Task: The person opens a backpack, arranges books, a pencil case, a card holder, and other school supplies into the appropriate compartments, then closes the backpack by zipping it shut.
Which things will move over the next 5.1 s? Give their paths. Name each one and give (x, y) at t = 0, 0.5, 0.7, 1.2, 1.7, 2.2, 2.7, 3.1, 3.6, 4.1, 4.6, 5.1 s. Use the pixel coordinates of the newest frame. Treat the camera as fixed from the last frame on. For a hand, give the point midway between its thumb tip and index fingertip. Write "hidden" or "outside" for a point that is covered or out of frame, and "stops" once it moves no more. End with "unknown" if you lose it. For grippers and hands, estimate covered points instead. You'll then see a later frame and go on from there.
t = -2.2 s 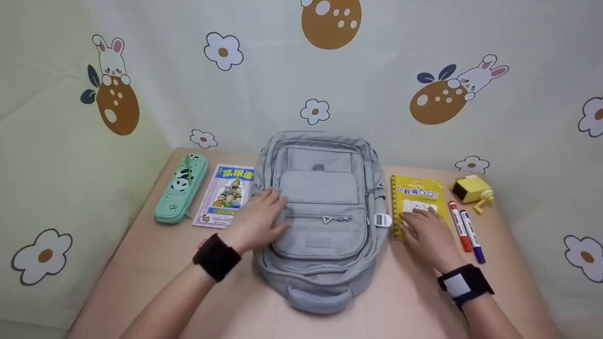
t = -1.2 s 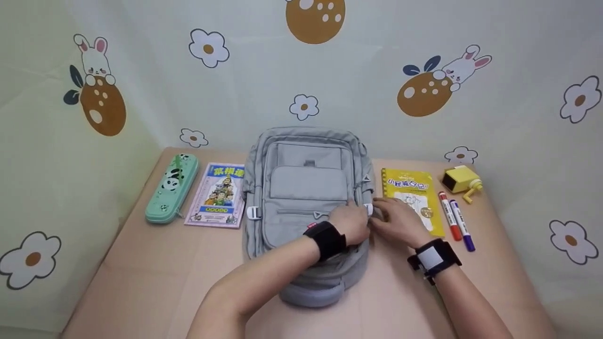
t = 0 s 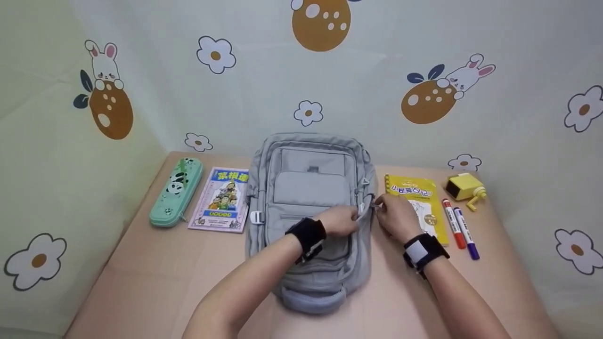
left hand: (350, 228) (351, 228) (350, 228) (351, 227) (352, 228) (352, 228) (352, 228) (356, 233) (342, 269) stops
right hand: (374, 210) (371, 211) (370, 211) (372, 210) (373, 217) (373, 226) (372, 231) (372, 231) (375, 231) (380, 239) (380, 248) (379, 257)

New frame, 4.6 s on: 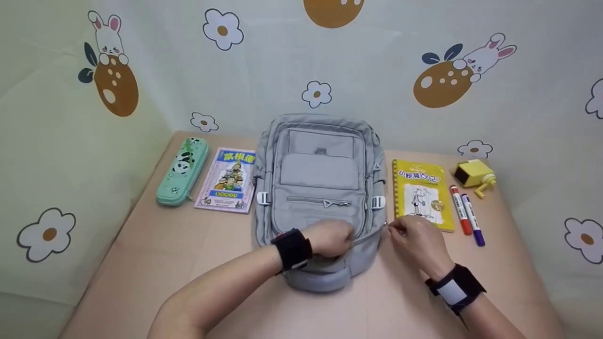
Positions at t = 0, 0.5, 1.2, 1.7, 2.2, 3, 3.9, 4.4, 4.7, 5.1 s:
left hand: (345, 248) (345, 247) (347, 249) (327, 266) (322, 258) (322, 257) (316, 260) (302, 258) stops
right hand: (386, 232) (385, 240) (383, 241) (386, 242) (388, 246) (378, 261) (380, 257) (378, 261) (372, 266) (354, 270)

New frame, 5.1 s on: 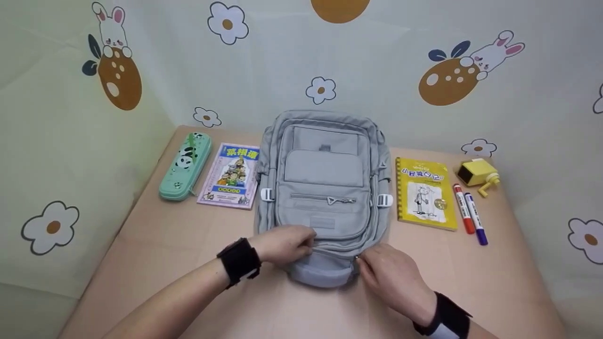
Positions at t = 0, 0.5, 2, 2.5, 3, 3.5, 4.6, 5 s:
left hand: (305, 253) (305, 254) (278, 241) (277, 240) (279, 239) (278, 244) (303, 268) (295, 265)
right hand: (358, 267) (340, 269) (322, 268) (319, 267) (352, 256) (347, 260) stops

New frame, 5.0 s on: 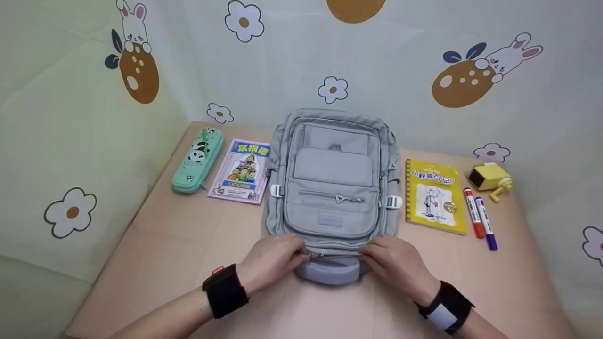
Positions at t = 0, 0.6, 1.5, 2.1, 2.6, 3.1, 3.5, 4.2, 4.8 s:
left hand: (302, 261) (285, 250) (292, 253) (290, 254) (272, 247) (262, 237) (262, 239) (262, 239) (259, 224)
right hand: (353, 258) (355, 258) (332, 259) (322, 262) (323, 264) (323, 266) (317, 265) (292, 253) (295, 253)

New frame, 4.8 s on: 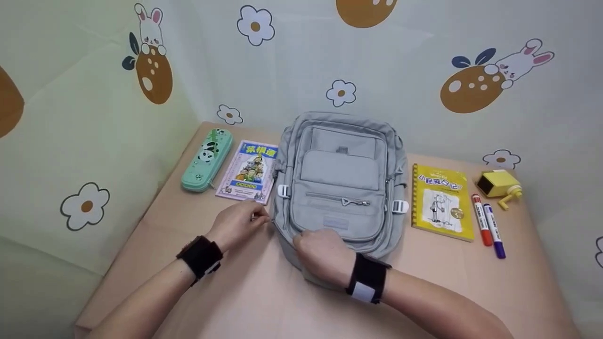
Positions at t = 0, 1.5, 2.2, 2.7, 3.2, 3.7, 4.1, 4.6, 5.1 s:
left hand: (264, 224) (268, 180) (272, 187) (290, 221) (289, 232) (293, 218) (308, 198) (305, 185) (309, 170)
right hand: (299, 253) (300, 259) (311, 263) (343, 267) (344, 255) (350, 231) (359, 214) (365, 208) (395, 194)

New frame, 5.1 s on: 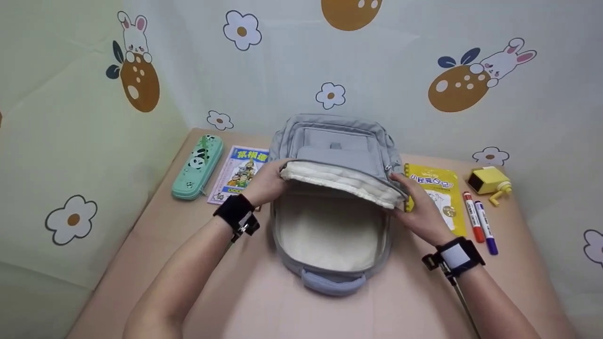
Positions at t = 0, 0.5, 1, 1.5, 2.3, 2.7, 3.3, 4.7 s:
left hand: (300, 174) (300, 168) (295, 165) (293, 162) (298, 165) (299, 161) (299, 162) (297, 169)
right hand: (386, 195) (386, 177) (382, 165) (381, 167) (429, 195) (436, 214) (430, 210) (431, 208)

